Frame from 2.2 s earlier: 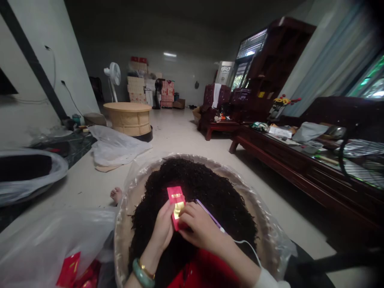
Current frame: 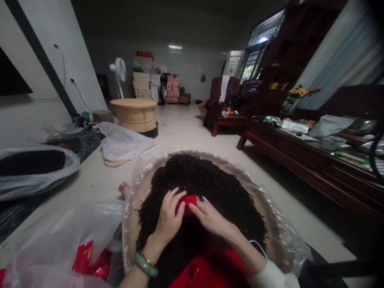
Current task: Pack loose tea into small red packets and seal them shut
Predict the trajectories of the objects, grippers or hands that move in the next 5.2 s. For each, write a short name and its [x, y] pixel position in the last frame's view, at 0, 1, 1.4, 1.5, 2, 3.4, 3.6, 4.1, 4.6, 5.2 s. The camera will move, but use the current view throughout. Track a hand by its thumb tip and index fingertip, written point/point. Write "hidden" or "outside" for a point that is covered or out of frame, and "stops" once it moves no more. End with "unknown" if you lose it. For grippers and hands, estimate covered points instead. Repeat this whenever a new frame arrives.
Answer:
red tea packet with gold label: [188, 205] [170, 201] [169, 201] [171, 200] [174, 200] [182, 207] [183, 210] [182, 211] [185, 209] [185, 207]
left hand: [187, 206]/[188, 196] [174, 202]/[168, 191] [174, 202]/[168, 190] [175, 202]/[169, 190] [177, 204]/[171, 191] [185, 206]/[187, 198] [184, 199]/[188, 201] [183, 197]/[186, 200] [182, 193]/[185, 195] [185, 202]/[184, 188]
right hand: [188, 204]/[185, 213] [179, 176]/[188, 160] [180, 188]/[177, 177] [179, 189]/[176, 174] [191, 177]/[190, 174] [203, 173]/[197, 174] [200, 172]/[194, 173] [197, 174]/[185, 176] [187, 197]/[184, 181] [188, 203]/[189, 204]

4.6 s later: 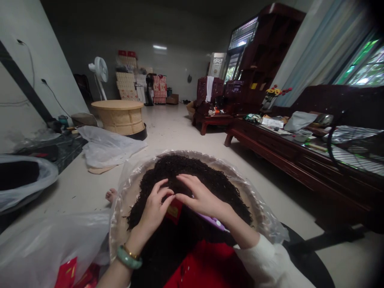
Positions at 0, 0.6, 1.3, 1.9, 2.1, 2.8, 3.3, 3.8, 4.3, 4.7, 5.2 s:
red tea packet with gold label: [174, 210] [174, 208] [173, 212] [172, 213] [170, 208] [173, 210] [173, 208] [170, 209] [172, 209] [173, 210] [173, 223]
left hand: [170, 194]/[174, 196] [174, 203]/[172, 189] [175, 213]/[177, 198] [170, 211]/[172, 198] [174, 211]/[169, 185] [181, 212]/[177, 206] [180, 211]/[176, 208] [180, 212]/[175, 207] [183, 213]/[176, 206] [184, 214]/[177, 210] [173, 201]/[172, 202]
right hand: [175, 198]/[171, 182] [177, 204]/[178, 204] [178, 214]/[178, 219] [171, 219]/[178, 217] [174, 208]/[173, 208] [172, 202]/[167, 194] [184, 184]/[180, 179] [172, 213]/[174, 211] [176, 210]/[174, 203] [179, 210]/[183, 214] [179, 205]/[177, 203]

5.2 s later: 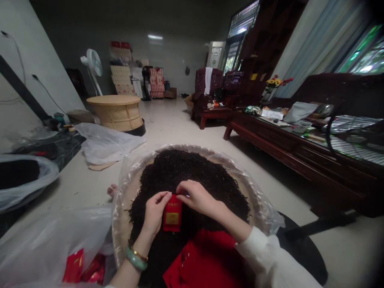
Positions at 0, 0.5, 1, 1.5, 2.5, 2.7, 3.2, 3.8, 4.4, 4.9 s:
red tea packet with gold label: [173, 214] [178, 208] [177, 209] [180, 215] [177, 225] [178, 231] [171, 220] [174, 221] [175, 225] [174, 224]
purple corded heat sealer: [216, 214] [216, 214] [216, 214] hidden hidden hidden [199, 200] [189, 196] [183, 199] [186, 200]
left hand: [173, 194]/[172, 194] [175, 196]/[173, 194] [176, 197]/[176, 196] [182, 202]/[182, 199] [191, 215]/[189, 210] [193, 218]/[190, 215] [183, 206]/[180, 203] [186, 208]/[184, 205] [190, 212]/[186, 209] [189, 212]/[185, 209]
right hand: [179, 198]/[176, 195] [181, 194]/[182, 196] [178, 199]/[181, 198] [181, 199]/[182, 198] [177, 204]/[178, 203] [170, 206]/[179, 207] [200, 208]/[199, 198] [189, 204]/[187, 195] [181, 204]/[179, 202] [185, 206]/[182, 203]

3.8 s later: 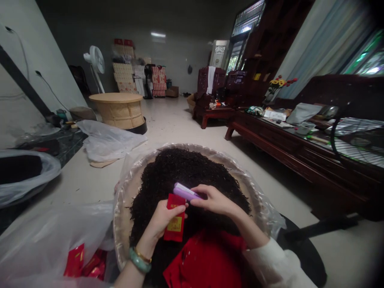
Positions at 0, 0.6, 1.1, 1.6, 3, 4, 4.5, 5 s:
red tea packet with gold label: [175, 218] [176, 223] [175, 222] [175, 221] [174, 222] [172, 220] [176, 223] [99, 230]
purple corded heat sealer: [191, 194] [184, 197] [187, 198] [186, 199] [187, 199] [199, 196] [189, 201] [189, 201]
left hand: [188, 206]/[185, 203] [191, 210]/[187, 207] [191, 210]/[186, 208] [181, 196]/[182, 192] [180, 196]/[183, 195] [178, 194]/[180, 201] [181, 196]/[184, 204] [164, 193]/[176, 194]
right hand: [190, 202]/[188, 194] [183, 202]/[181, 200] [186, 204]/[184, 201] [186, 204]/[183, 202] [186, 205]/[183, 203] [200, 200]/[199, 196] [182, 201]/[187, 209] [169, 211]/[165, 217]

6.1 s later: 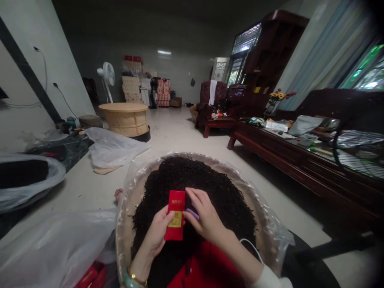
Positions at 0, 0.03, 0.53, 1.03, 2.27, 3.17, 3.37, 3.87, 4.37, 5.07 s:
red tea packet with gold label: [175, 215] [176, 216] [177, 222] [175, 225] [174, 210] [159, 205] [157, 205] [158, 204] [164, 203] [175, 202]
left hand: [180, 211]/[181, 203] [180, 211]/[182, 203] [181, 214]/[182, 203] [176, 210]/[183, 207] [169, 213]/[175, 198] [163, 207]/[157, 195] [162, 207]/[156, 194] [163, 206]/[156, 193] [169, 206]/[164, 193] [176, 206]/[173, 191]
right hand: [183, 215]/[180, 195] [184, 209]/[182, 188] [185, 205]/[178, 195] [181, 208]/[182, 215] unknown

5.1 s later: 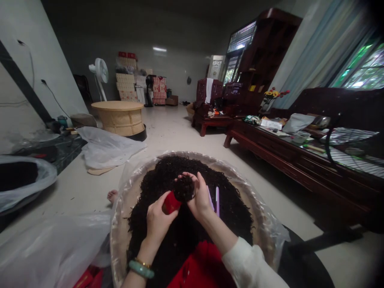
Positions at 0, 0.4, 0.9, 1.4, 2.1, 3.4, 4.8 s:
red tea packet with gold label: [172, 203] [170, 204] [173, 203] [175, 204] [176, 212] [183, 215] [179, 228]
handful of dark tea leaves: [184, 189] [179, 195] [178, 192] hidden hidden hidden hidden
left hand: [173, 207]/[170, 191] [173, 206]/[168, 192] [175, 208]/[171, 193] [180, 210]/[171, 191] [181, 216]/[179, 207] [186, 231]/[187, 217] [187, 222]/[185, 217]
right hand: [197, 170]/[186, 174] [189, 178]/[174, 180] [183, 196]/[175, 189] [178, 201]/[177, 204] [189, 189]/[186, 189] [182, 213]/[187, 215] [181, 212]/[180, 206]

